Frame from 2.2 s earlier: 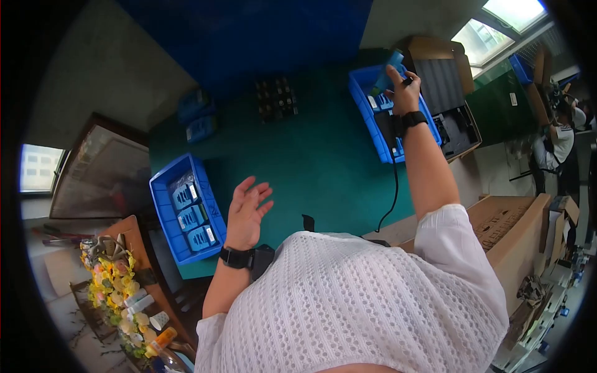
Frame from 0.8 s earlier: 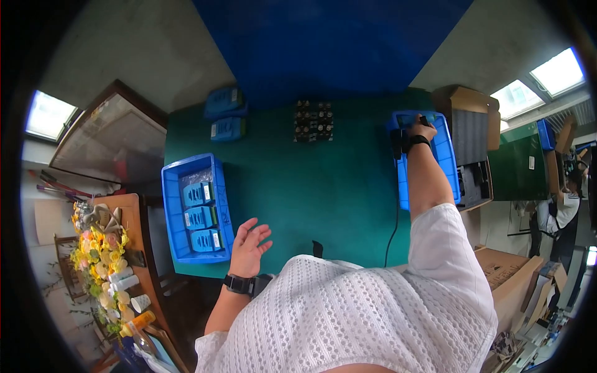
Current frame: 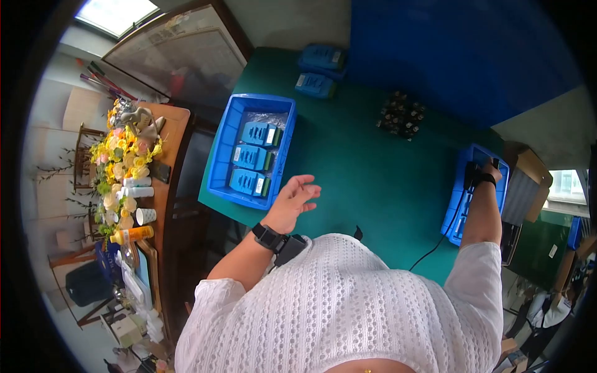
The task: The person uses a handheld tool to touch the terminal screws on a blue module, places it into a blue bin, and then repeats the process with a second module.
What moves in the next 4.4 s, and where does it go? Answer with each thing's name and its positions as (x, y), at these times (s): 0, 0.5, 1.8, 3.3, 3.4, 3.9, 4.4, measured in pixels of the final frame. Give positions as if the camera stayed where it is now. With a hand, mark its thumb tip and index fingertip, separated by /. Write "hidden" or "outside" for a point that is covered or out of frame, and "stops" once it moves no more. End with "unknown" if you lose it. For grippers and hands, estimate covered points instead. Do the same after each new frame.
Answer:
blue module with green terminals: (261, 134) (261, 134) (267, 125) (306, 278) (304, 284) (304, 285) (305, 290)
black voltage tester pen: (495, 163) (496, 163) (526, 259) (417, 310) (409, 326) (391, 320) (384, 327)
left hand: (312, 188)/(313, 180) (245, 134)/(238, 124) (266, 147)/(273, 119) (293, 285)/(331, 240) (290, 292)/(330, 245) (283, 296)/(332, 246) (280, 309)/(326, 240)
right hand: (489, 154)/(487, 162) (489, 155)/(490, 161) (529, 241)/(532, 242) (408, 302)/(389, 278) (390, 315)/(377, 288) (363, 303)/(368, 283) (353, 305)/(364, 294)

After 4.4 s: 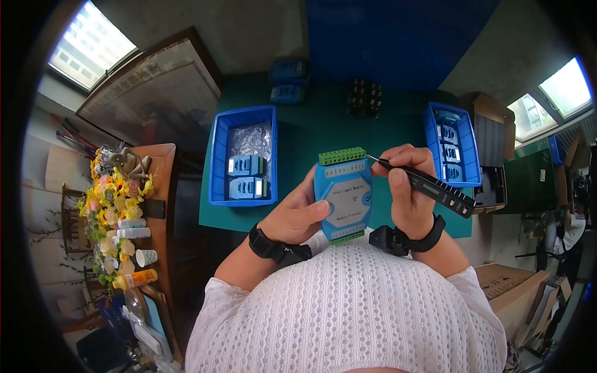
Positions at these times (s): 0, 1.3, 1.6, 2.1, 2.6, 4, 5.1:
black voltage tester pen: (424, 183) (421, 189) (422, 187) (420, 187) (411, 195) (418, 200) (419, 198)
left hand: (331, 203)/(344, 160) (338, 217)/(343, 163) (334, 216)/(343, 162) (336, 217)/(339, 160) (317, 203)/(337, 160) (315, 222)/(336, 166) (315, 222)/(334, 168)
right hand: (390, 172)/(393, 162) (376, 184)/(393, 169) (381, 183)/(393, 168) (381, 183)/(391, 168) (373, 180)/(382, 173) (376, 190)/(387, 178) (377, 190)/(388, 178)

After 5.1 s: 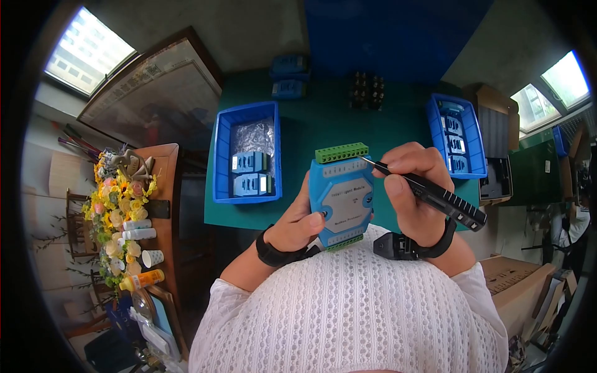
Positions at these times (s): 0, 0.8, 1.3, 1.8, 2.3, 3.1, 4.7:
black voltage tester pen: (426, 189) (425, 194) (423, 196) (416, 197) (407, 209) (398, 217) (403, 218)
left hand: (320, 217)/(338, 161) (326, 228)/(335, 163) (320, 217)/(342, 165) stops
right hand: (383, 182)/(393, 169) (369, 189)/(391, 172) (367, 193)/(389, 171) (364, 190)/(383, 172) (372, 190)/(380, 182) (370, 198)/(370, 192) (361, 198)/(370, 193)

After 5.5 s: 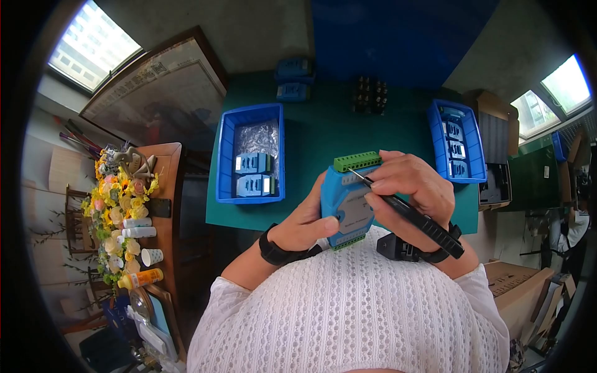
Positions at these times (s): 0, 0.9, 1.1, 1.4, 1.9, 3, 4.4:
blue module with green terminals: (349, 200) (348, 201) (348, 201) (347, 202) (346, 202) (347, 200) (330, 179)
black voltage tester pen: (409, 211) (402, 215) (405, 215) (401, 215) (394, 222) (395, 230) (427, 147)
left hand: (336, 221)/(344, 165) (335, 220)/(344, 165) (333, 219)/(342, 166) (334, 221)/(344, 167) (335, 222)/(344, 168) (342, 229)/(344, 166) (335, 194)/(329, 164)
right hand: (369, 194)/(377, 189) (368, 197)/(370, 191) (368, 195)/(373, 190) (366, 196)/(372, 192) (364, 204)/(365, 197) (359, 213)/(366, 206) (417, 139)/(405, 148)

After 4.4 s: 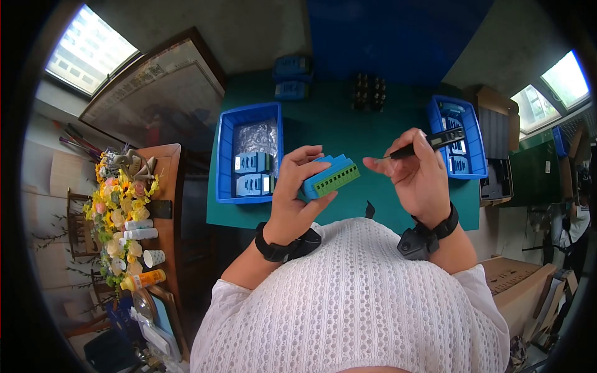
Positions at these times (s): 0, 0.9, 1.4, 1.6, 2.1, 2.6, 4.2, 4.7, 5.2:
black voltage tester pen: (424, 145) (433, 180) (436, 184) (434, 186) (433, 187) (429, 187) (416, 197) (414, 197) (413, 202)
left hand: (333, 193)/(325, 163) (336, 201)/(337, 174) (337, 200)/(338, 172) (336, 200)/(339, 173) (335, 199)/(338, 172) stops
right hand: (415, 137)/(402, 145) (412, 176)/(395, 173) (415, 181)/(397, 175) (409, 182)/(394, 178) (411, 183)/(397, 176) (402, 181)/(392, 178) (386, 197)/(381, 187) (381, 197)/(378, 186) (374, 202)/(373, 191)

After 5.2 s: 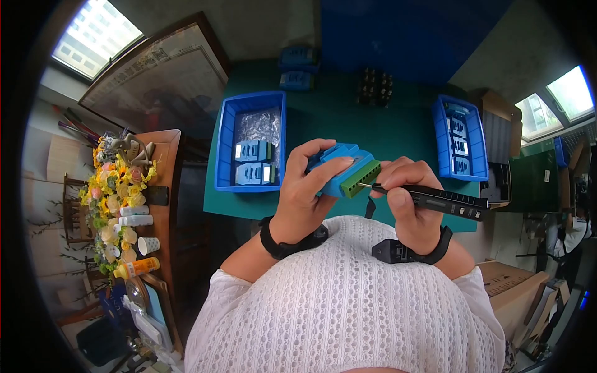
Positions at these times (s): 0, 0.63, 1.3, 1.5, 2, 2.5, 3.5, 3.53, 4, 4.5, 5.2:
blue module with green terminals: (347, 169) (347, 168) (329, 159) (337, 160) (326, 145) (322, 139) (320, 142) (321, 142) (322, 145) (322, 149) (322, 150)
black voltage tester pen: (426, 198) (422, 199) (442, 157) (440, 164) (439, 174) (433, 170) (426, 186) (426, 186) (425, 192) (430, 200) (427, 201)
right hand: (388, 196)/(386, 184) (386, 199)/(385, 187) (433, 146)/(419, 138) (433, 147)/(421, 140) (431, 165)/(417, 164) (423, 164)/(402, 167) (401, 182)/(390, 185) (402, 183)/(391, 186) (389, 189)/(382, 189) (397, 196)/(391, 192) (391, 207)/(387, 194)

